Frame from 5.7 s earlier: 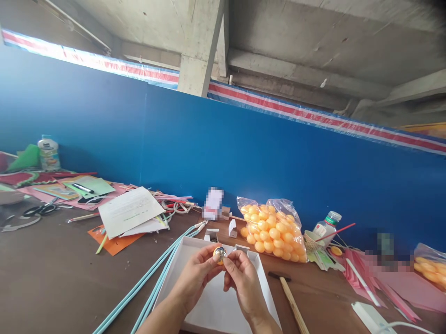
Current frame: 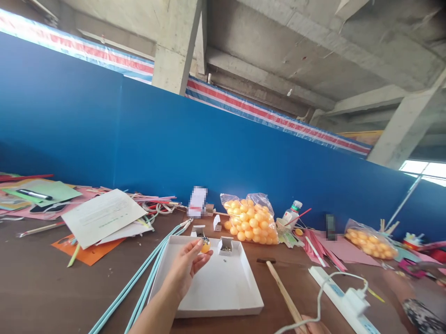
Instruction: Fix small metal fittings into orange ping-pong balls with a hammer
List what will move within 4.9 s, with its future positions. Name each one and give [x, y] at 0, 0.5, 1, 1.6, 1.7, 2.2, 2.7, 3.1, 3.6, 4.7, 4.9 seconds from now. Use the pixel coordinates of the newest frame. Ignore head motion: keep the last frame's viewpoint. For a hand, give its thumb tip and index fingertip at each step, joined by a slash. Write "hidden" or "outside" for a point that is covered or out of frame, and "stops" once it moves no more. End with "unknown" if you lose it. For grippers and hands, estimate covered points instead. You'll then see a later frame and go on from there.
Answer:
left hand: [204, 241]/[203, 241] [205, 242]/[204, 242] [206, 242]/[205, 242] [207, 241]/[206, 243] [206, 241]/[206, 242] [207, 240]/[205, 243] [207, 241]/[206, 244] [208, 241]/[206, 244] [208, 241]/[206, 245] [212, 246]/[210, 247] [212, 246]/[209, 247]

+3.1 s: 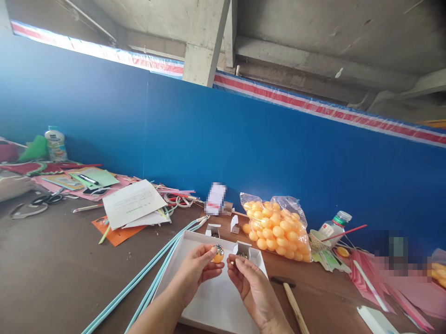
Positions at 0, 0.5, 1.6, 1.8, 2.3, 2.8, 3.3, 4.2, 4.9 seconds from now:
left hand: [219, 246]/[218, 248] [219, 246]/[218, 249] [224, 252]/[221, 252] [223, 253]/[221, 252] [225, 254]/[221, 252] stops
right hand: [237, 260]/[233, 256] [238, 260]/[236, 256] [227, 263]/[227, 267] [228, 263]/[227, 266] [228, 263]/[228, 266] stops

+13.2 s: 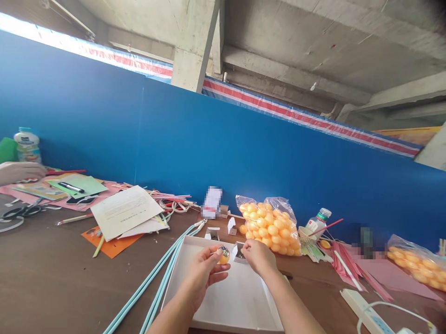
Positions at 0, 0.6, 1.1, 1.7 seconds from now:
small metal fitting: hidden [248, 241] [239, 247] [238, 250]

